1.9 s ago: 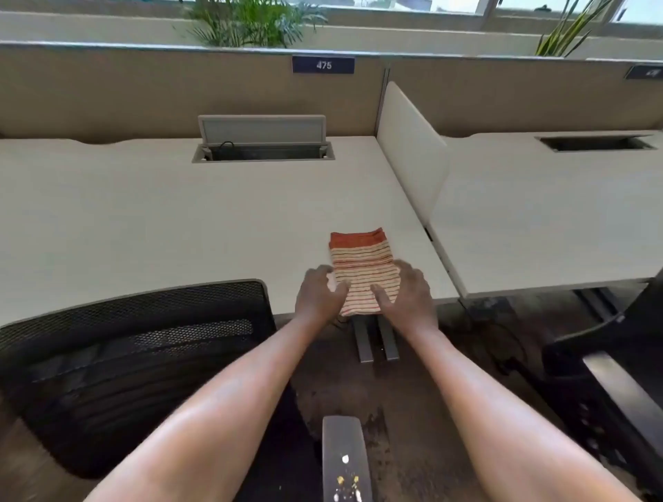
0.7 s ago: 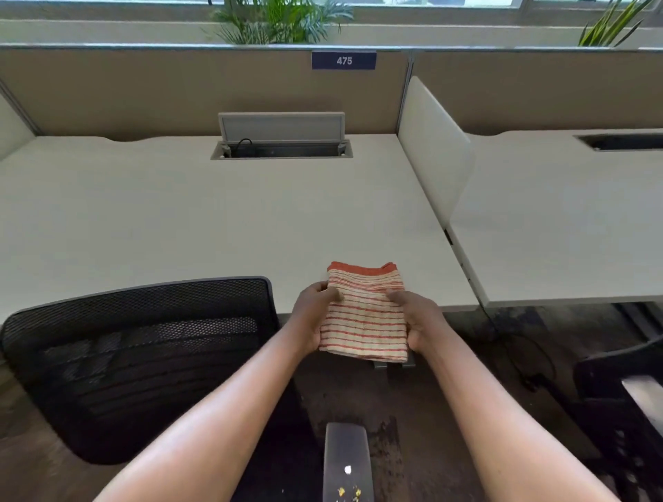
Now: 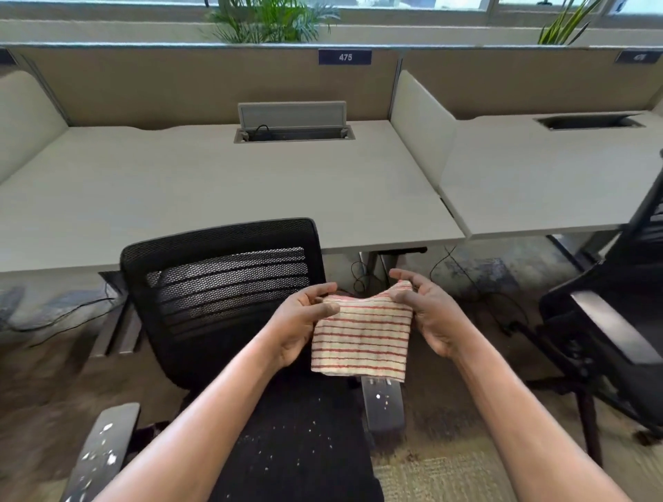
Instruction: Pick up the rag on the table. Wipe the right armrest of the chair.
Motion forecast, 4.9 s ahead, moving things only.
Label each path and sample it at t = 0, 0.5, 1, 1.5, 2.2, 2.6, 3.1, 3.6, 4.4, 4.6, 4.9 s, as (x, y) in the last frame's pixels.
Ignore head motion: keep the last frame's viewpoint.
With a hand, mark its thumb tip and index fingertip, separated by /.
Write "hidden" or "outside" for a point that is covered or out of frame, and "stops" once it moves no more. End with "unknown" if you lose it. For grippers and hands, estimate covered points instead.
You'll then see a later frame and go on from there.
orange and white striped rag: (362, 336) (366, 373) (439, 397) (377, 353) (375, 349) (384, 414) (384, 415) (426, 377) (378, 394) (375, 391) (370, 335)
left hand: (337, 311)/(338, 290) (383, 345)/(399, 310) (427, 385)/(416, 363) (366, 424)/(373, 423) (373, 423)/(381, 422) (372, 437)/(383, 428) (371, 434)/(378, 426) (373, 427)/(376, 424) (374, 431)/(380, 423) (373, 429)/(382, 425) (373, 422)/(378, 421)
right hand: (390, 297)/(388, 275) (402, 327)/(381, 331) (435, 361)/(417, 371) (375, 364)/(370, 331) (373, 361)/(369, 339) (403, 439)/(384, 411) (399, 441)/(380, 414) (411, 363)/(403, 346) (384, 423)/(366, 397) (377, 418)/(359, 395) (353, 343)/(346, 330)

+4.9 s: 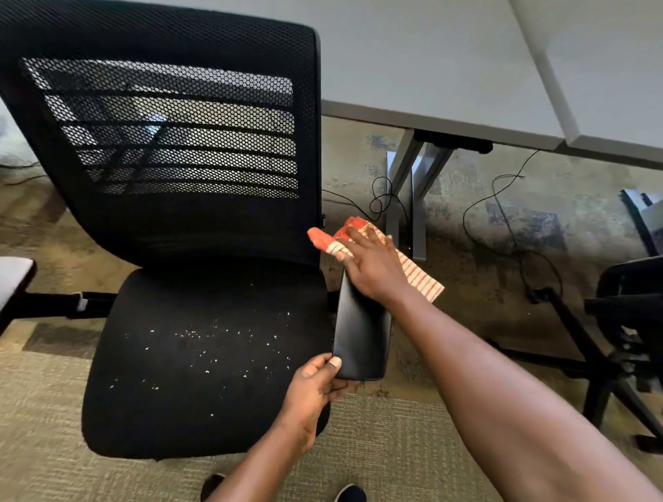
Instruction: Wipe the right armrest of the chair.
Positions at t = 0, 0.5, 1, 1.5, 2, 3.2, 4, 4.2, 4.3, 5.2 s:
orange and white striped rag: (368, 250) (398, 388) (362, 268) (362, 256) (364, 263) (410, 297) (360, 362) (386, 325) (367, 312) (358, 357)
right hand: (342, 255)/(338, 237) (394, 368)/(378, 365) (356, 293)/(353, 266) (359, 270)/(360, 248) (363, 274)/(365, 252) (411, 263)/(412, 258) (362, 406)/(343, 367) (394, 337)/(378, 310) (382, 324)/(367, 296) (367, 385)/(346, 358)

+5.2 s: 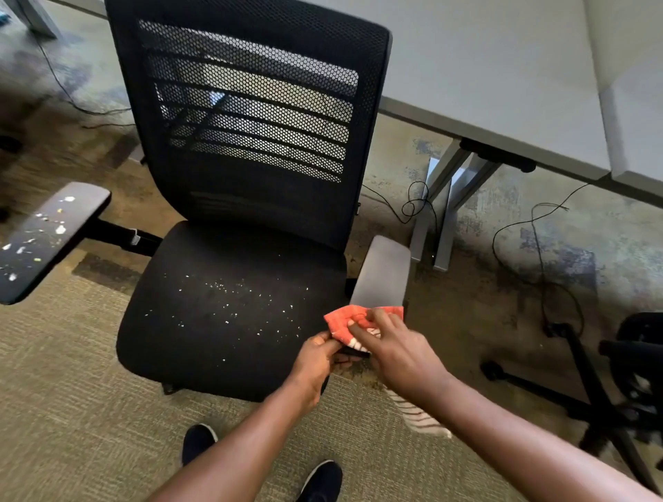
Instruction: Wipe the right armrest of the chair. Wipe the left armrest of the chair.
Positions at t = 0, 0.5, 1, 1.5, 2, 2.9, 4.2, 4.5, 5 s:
orange and white striped rag: (366, 331) (428, 297) (354, 258) (341, 262) (206, 225) (54, 226) outside outside outside
left hand: (346, 339)/(358, 335) (351, 322)/(358, 322) (352, 325)/(356, 328) (311, 286)/(316, 281) (202, 247)/(206, 241) outside outside outside outside/(1, 303)
right hand: (369, 356)/(355, 331) (430, 279)/(430, 251) (364, 273)/(350, 250) (347, 233)/(356, 226) (221, 222)/(210, 244) (33, 239)/(55, 204) (2, 401)/outside outside (4, 337)/outside

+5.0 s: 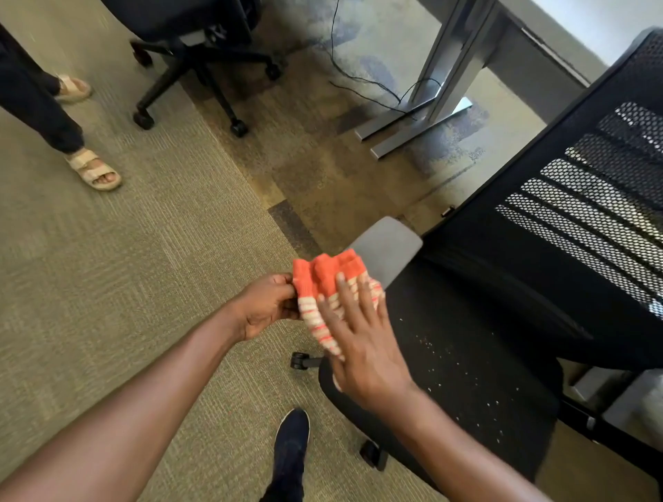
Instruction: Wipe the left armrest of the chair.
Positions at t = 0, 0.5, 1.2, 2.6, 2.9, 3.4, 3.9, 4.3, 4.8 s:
orange and white striped rag: (331, 295) (323, 282) (381, 233) (407, 219) (331, 301) (427, 204) (436, 205) (452, 228) (473, 287)
left hand: (303, 292)/(317, 291) (302, 289)/(321, 290) (307, 281)/(323, 286) (324, 263)/(333, 268) (318, 270)/(330, 272) (320, 267)/(333, 274) (320, 267)/(332, 275) (320, 268)/(333, 274) (318, 267)/(325, 273)
right hand: (328, 343)/(323, 293) (317, 325)/(320, 281) (378, 263)/(380, 233) (396, 240)/(400, 223) (346, 350)/(326, 323) (424, 230)/(421, 212) (438, 225)/(432, 213) (454, 233)/(447, 216) (503, 276)/(493, 268)

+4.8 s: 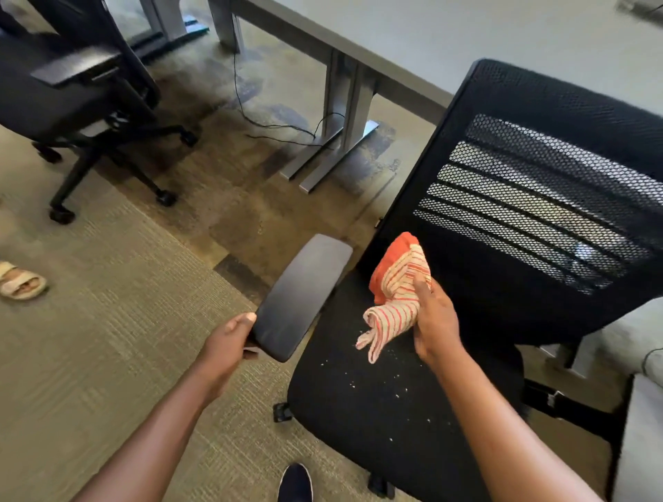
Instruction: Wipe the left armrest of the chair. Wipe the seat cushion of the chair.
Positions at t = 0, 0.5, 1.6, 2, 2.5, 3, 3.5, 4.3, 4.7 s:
orange and white striped rag: (397, 293) (467, 405) (378, 356) (457, 366) (445, 349) (375, 358) (369, 333) (352, 359) (452, 426)
left hand: (251, 318)/(262, 320) (343, 296)/(312, 252) (343, 287)/(327, 246) (340, 336)/(348, 312) (324, 335)/(327, 322) (325, 312)/(323, 322) (330, 272)/(323, 279) (325, 274)/(302, 273) (334, 314)/(327, 318)
right hand: (417, 276)/(409, 270) (477, 394)/(477, 386) (379, 368)/(378, 350) (431, 380)/(443, 364) (444, 356)/(446, 337) (382, 383)/(374, 355) (371, 365)/(361, 341) (355, 386)/(344, 358) (422, 448)/(431, 421)

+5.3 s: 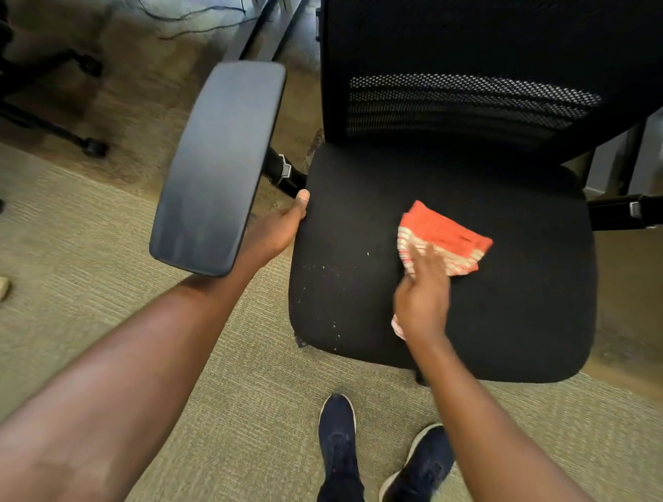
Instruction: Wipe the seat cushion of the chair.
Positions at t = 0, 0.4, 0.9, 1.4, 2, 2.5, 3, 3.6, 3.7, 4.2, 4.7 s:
orange and white striped rag: (438, 248) (302, 333) (290, 354) (493, 324) (570, 262) (434, 196) (335, 195) (397, 254) (340, 265) (633, 335) (265, 347)
left hand: (308, 187)/(310, 212) (325, 199)/(313, 216) (327, 201)/(313, 210) (333, 228)/(302, 205) (322, 241)/(304, 203) (322, 241)/(303, 204) (308, 234)/(311, 218) stops
right hand: (415, 282)/(411, 252) (321, 369)/(299, 337) (283, 372)/(273, 342) (454, 326)/(474, 306) (537, 279)/(555, 250) (439, 221)/(427, 192) (342, 225)/(324, 209) (376, 287)/(380, 250) (334, 307)/(323, 268) (607, 342)/(622, 319) (278, 379)/(255, 344)

